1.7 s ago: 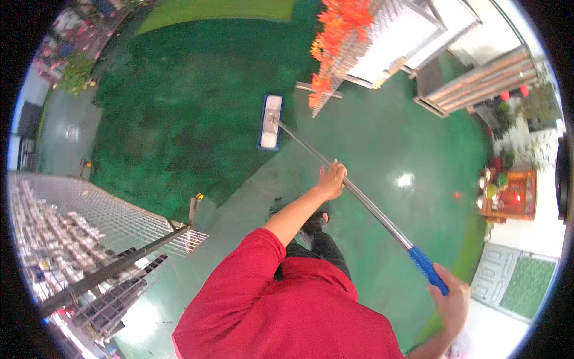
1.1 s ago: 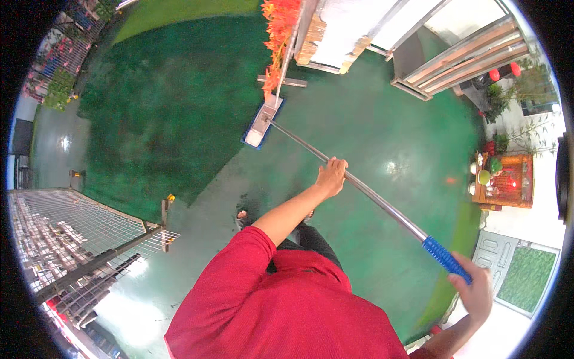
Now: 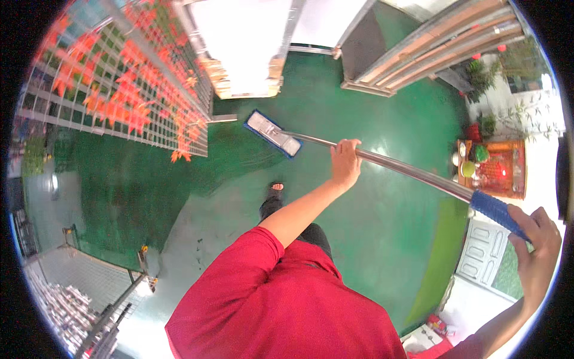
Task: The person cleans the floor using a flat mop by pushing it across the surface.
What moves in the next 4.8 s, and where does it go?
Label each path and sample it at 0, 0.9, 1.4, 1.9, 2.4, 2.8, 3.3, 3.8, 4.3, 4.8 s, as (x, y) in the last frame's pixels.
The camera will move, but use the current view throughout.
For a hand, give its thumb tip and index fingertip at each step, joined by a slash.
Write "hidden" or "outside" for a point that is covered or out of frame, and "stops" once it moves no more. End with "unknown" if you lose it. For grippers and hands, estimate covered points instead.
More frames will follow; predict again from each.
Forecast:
flat mop with metal pole and blue grip: (368, 156) (411, 135) (433, 112) (400, 92) (422, 104) (404, 111) (455, 165) (399, 189) (271, 248) (411, 213)
left hand: (357, 158)/(355, 147) (386, 135)/(383, 130) (416, 121)/(415, 115) (378, 105)/(380, 96) (407, 117)/(408, 109) (385, 123)/(387, 116) (440, 170)/(440, 164) (384, 191)/(384, 184) (259, 245)/(244, 236) (384, 214)/(385, 198)
right hand: (514, 237)/(518, 209) (508, 188)/(506, 172) (522, 172)/(521, 154) (484, 148)/(483, 131) (510, 176)/(508, 153) (490, 181)/(490, 162) (516, 229)/(516, 215) (502, 237)/(500, 227) (337, 257)/(328, 244) (465, 227)/(466, 218)

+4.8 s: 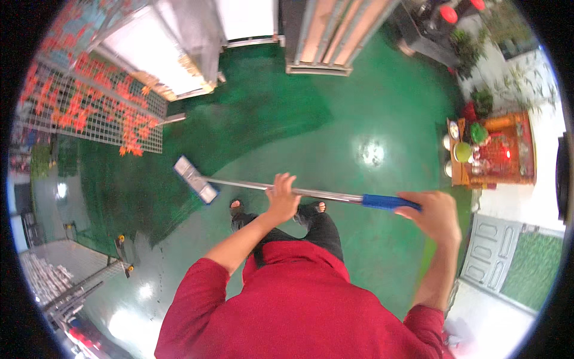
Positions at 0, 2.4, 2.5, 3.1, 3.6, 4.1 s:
flat mop with metal pole and blue grip: (305, 192) outside outside outside outside outside
left hand: (293, 198)/(287, 177) outside outside outside outside outside
right hand: (394, 211)/(398, 194) outside outside outside outside outside

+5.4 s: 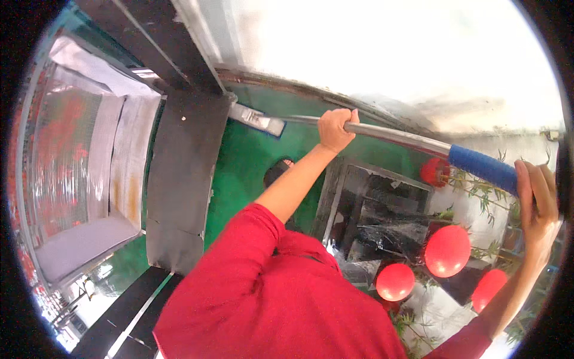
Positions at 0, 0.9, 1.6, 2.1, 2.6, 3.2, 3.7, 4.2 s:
flat mop with metal pole and blue grip: (363, 129) (416, 132) (471, 149) (467, 155) (445, 187) (468, 172) (433, 169) (345, 175)
left hand: (357, 113)/(345, 125) (400, 145)/(388, 140) (444, 175)/(449, 168) (439, 176)/(445, 167) (439, 185)/(448, 175) (446, 190)/(449, 185) (411, 182)/(414, 172) (324, 178)/(323, 169)
right hand: (529, 174)/(528, 168) (549, 219)/(544, 242) (519, 143)/(526, 135) unknown

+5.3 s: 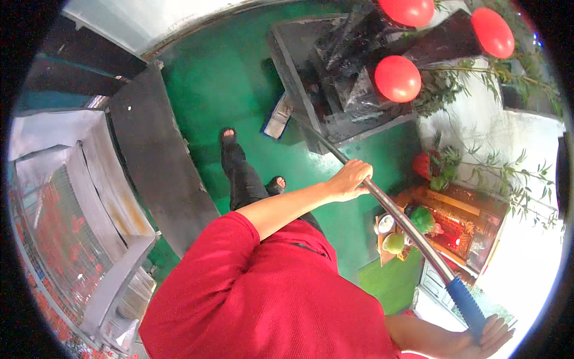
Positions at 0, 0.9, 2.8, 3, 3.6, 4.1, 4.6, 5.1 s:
flat mop with metal pole and blue grip: (377, 192) (301, 224) (450, 208) (470, 208) (471, 198) (441, 253) (449, 251) (459, 235)
left hand: (369, 192)/(366, 179) (294, 177)/(283, 179) (451, 197)/(445, 202) (458, 188)/(453, 192) (456, 186)/(451, 185) (426, 246)/(424, 246) (433, 243)/(435, 242) (445, 223)/(444, 221)

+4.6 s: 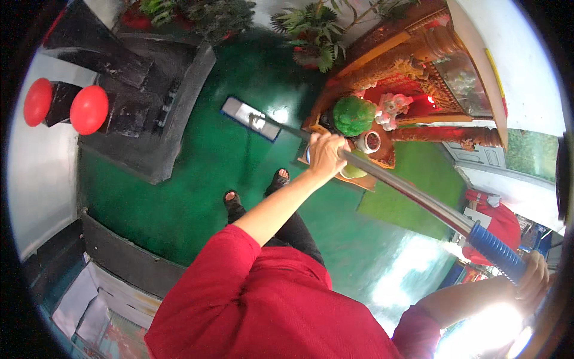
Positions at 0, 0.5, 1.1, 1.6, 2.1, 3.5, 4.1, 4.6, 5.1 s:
flat mop with metal pole and blue grip: (355, 160) (380, 103) (323, 234) (309, 280) (389, 250) (372, 275) (356, 293) (350, 298) (347, 298)
left hand: (345, 154)/(343, 152) (366, 98)/(360, 98) (317, 219)/(311, 216) (297, 253)/(294, 250) (368, 211)/(371, 204) (360, 224)/(362, 219) (346, 255)/(346, 250) (339, 256)/(342, 251) (339, 253)/(341, 248)
right hand: (538, 269)/(531, 271) (520, 211)/(513, 217) (514, 217)/(517, 195) (446, 283)/(448, 279) (465, 323)/(468, 320) (474, 339)/(471, 335) outside outside outside

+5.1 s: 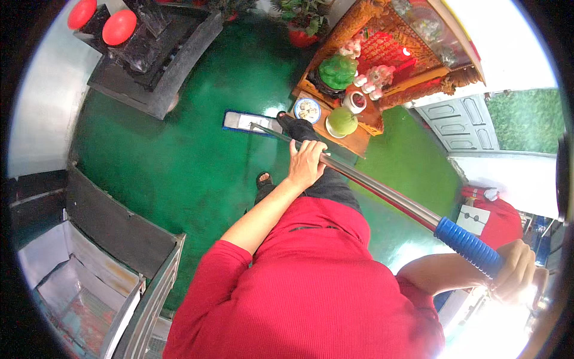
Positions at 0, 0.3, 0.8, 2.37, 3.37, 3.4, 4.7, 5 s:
flat mop with metal pole and blue grip: (334, 164) (339, 164) (378, 177) (398, 237) (348, 291) (357, 284) (344, 321) (320, 349)
left hand: (323, 159)/(325, 148) (326, 159)/(328, 149) (355, 175)/(361, 167) (376, 217)/(378, 214) (332, 277)/(323, 278) (342, 270)/(333, 268) (328, 311)/(322, 311) (320, 328)/(310, 331)
right hand: (511, 304)/(506, 303) (512, 291)/(511, 295) (516, 310)/(511, 313) (497, 274)/(498, 275) (427, 255)/(422, 248) (442, 247)/(438, 240) (388, 307)/(384, 303) (351, 337)/(345, 335)

